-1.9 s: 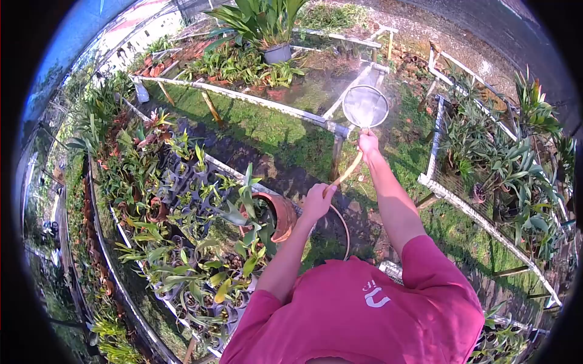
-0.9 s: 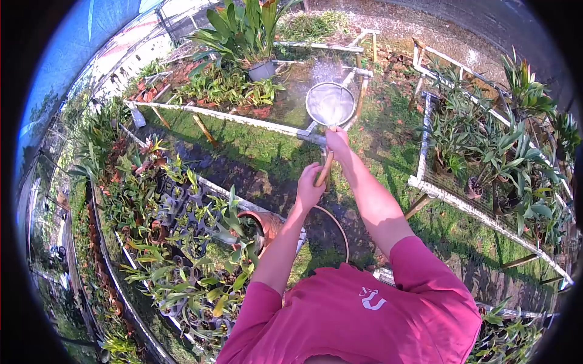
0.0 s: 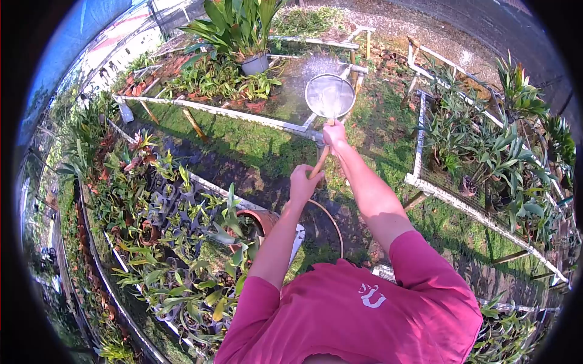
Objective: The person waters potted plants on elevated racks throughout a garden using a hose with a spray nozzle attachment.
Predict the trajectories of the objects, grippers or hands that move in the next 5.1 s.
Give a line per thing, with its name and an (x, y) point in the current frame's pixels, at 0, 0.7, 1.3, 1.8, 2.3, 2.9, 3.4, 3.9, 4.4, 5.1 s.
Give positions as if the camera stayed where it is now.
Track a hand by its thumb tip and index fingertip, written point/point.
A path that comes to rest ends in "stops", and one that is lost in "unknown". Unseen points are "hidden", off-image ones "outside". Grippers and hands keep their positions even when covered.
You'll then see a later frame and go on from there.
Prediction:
yellow garden hose with round mesh spray head: (330, 96) (279, 117) (296, 114) (319, 111) (437, 122) (505, 189) (503, 191) (510, 197) (519, 209) (518, 170)
left hand: (320, 176)/(312, 170) (296, 197)/(294, 208) (302, 200)/(302, 196) (315, 191)/(314, 184) (364, 181)/(355, 182) (426, 197)/(413, 197) (425, 203)/(412, 203) (434, 207)/(422, 207) (452, 208)/(443, 205) (452, 174)/(446, 180)
right hand: (323, 124)/(323, 124) (286, 146)/(286, 146) (300, 144)/(299, 144) (317, 143)/(315, 141) (418, 141)/(417, 141) (481, 193)/(481, 192) (479, 199)/(480, 199) (486, 204)/(486, 204) (496, 213)/(496, 213) (498, 177)/(499, 178)

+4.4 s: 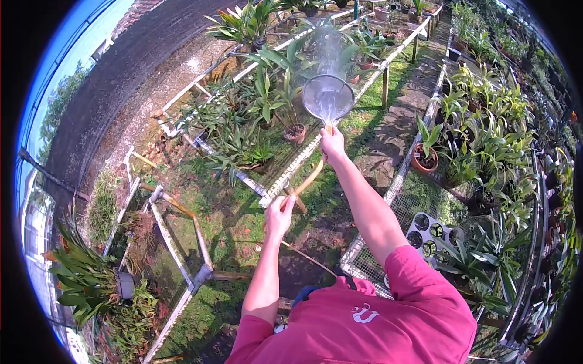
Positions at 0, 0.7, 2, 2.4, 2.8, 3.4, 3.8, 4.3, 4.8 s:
yellow garden hose with round mesh spray head: (328, 97) (284, 85) (364, 54) (372, 57) (369, 57) (353, 52) (361, 54) (369, 62) (365, 63)
left hand: (293, 197)/(288, 205) (259, 182)/(265, 187) (331, 124)/(327, 134) (336, 124)/(333, 135) (333, 123)/(329, 132) (328, 122)/(326, 131) (330, 122)/(328, 132) (332, 127)/(327, 136) (327, 128)/(323, 136)
right hand: (322, 130)/(322, 129) (285, 113)/(287, 111) (360, 78)/(361, 78) (365, 81)/(366, 80) (362, 80)/(364, 80) (351, 75)/(352, 75) (357, 76)/(358, 76) (362, 85)/(364, 84) (358, 86)/(360, 86)

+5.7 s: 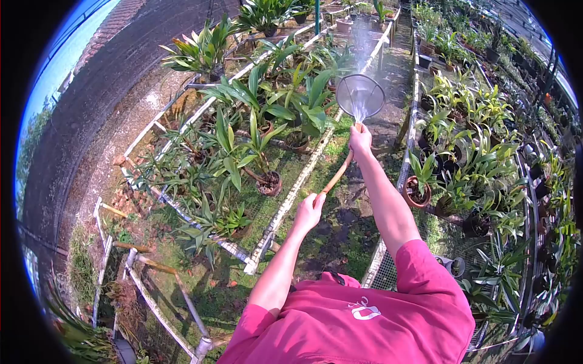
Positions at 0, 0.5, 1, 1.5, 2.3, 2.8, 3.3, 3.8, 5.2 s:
yellow garden hose with round mesh spray head: (360, 96) (360, 96) (355, 99) (318, 101) (298, 103) (324, 99) (338, 99) (272, 95) (157, 138)
left hand: (324, 196)/(318, 204) (326, 192)/(320, 201) (326, 197)/(322, 205) (308, 203)/(305, 213) (297, 209)/(295, 216) (302, 202)/(299, 212) (308, 197)/(304, 207) (271, 202)/(270, 209) (177, 232)/(183, 242)
right hand: (352, 126)/(353, 125) (352, 124)/(353, 123) (350, 128)/(351, 127) (322, 131)/(322, 128) (304, 134)/(303, 130) (322, 129)/(322, 127) (333, 126)/(335, 123) (279, 124)/(280, 123) (178, 157)/(179, 157)

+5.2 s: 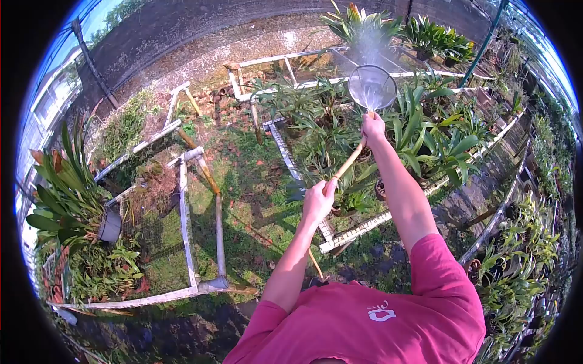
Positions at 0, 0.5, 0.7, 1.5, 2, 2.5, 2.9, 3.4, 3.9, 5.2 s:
yellow garden hose with round mesh spray head: (372, 87) (381, 84) (386, 83) (378, 76) (377, 76) (382, 75) (390, 76) (388, 76) (378, 76) (402, 92)
left hand: (335, 181)/(327, 193) (347, 175)/(341, 186) (353, 173)/(346, 185) (352, 174)/(344, 186) (353, 174)/(345, 185) (354, 170)/(348, 180) (361, 169)/(354, 178) (361, 170)/(354, 179) (353, 170)/(345, 181) (368, 171)/(360, 179)
right hand: (364, 115)/(364, 116) (373, 109)/(373, 108) (377, 109)/(377, 107) (369, 107)/(370, 105) (368, 106)/(369, 105) (372, 105)/(372, 102) (378, 103)/(379, 102) (379, 104)/(379, 102) (368, 105)/(370, 101) (388, 115)/(389, 115)

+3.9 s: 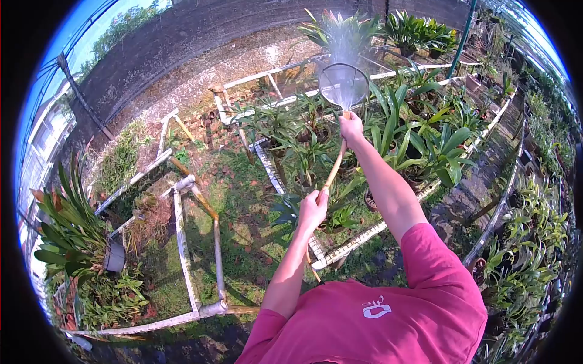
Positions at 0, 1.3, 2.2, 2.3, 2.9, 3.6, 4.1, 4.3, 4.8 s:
yellow garden hose with round mesh spray head: (343, 86) (374, 98) (331, 64) (325, 65) (327, 75) (334, 75) (338, 75) (338, 76) (321, 69)
left hand: (326, 191)/(321, 203) (343, 189)/(336, 199) (304, 158)/(303, 168) (302, 157)/(300, 168) (300, 169)/(297, 181) (302, 168)/(300, 180) (303, 167)/(300, 180) (302, 167)/(299, 179) (297, 165)/(294, 177)
right hand: (339, 118)/(342, 113) (364, 124)/(365, 124) (329, 95)/(330, 93) (325, 96)/(327, 94) (325, 106)/(327, 103) (329, 105)/(334, 104) (333, 105)/(336, 104) (333, 105)/(337, 104) (321, 100)/(323, 98)

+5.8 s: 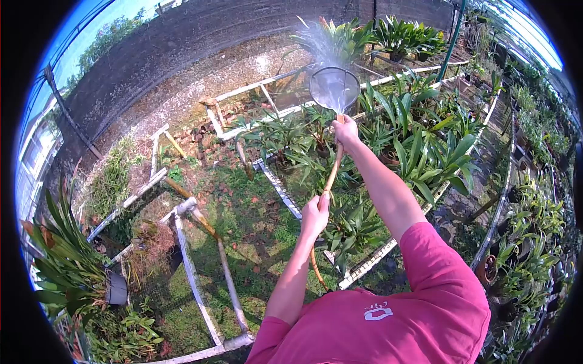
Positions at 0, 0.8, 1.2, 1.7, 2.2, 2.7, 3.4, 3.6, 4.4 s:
yellow garden hose with round mesh spray head: (334, 88) (373, 102) (444, 144) (490, 220) (491, 239) (503, 266) (530, 313) (531, 316) (537, 307)
left hand: (327, 195)/(323, 206) (344, 207)/(339, 217) (384, 239)/(374, 247) (422, 305)/(410, 306) (424, 333)/(413, 333) (413, 350)/(400, 350) (461, 361)/(456, 360) (461, 361)/(457, 359) (465, 357)/(457, 356)
right hand: (334, 122)/(336, 118) (366, 135)/(368, 132) (425, 171)/(427, 168) (466, 241)/(467, 239) (464, 260)/(464, 256) (472, 283)/(473, 278) (506, 314)/(507, 312) (507, 318)/(508, 317) (512, 316)/(513, 314)

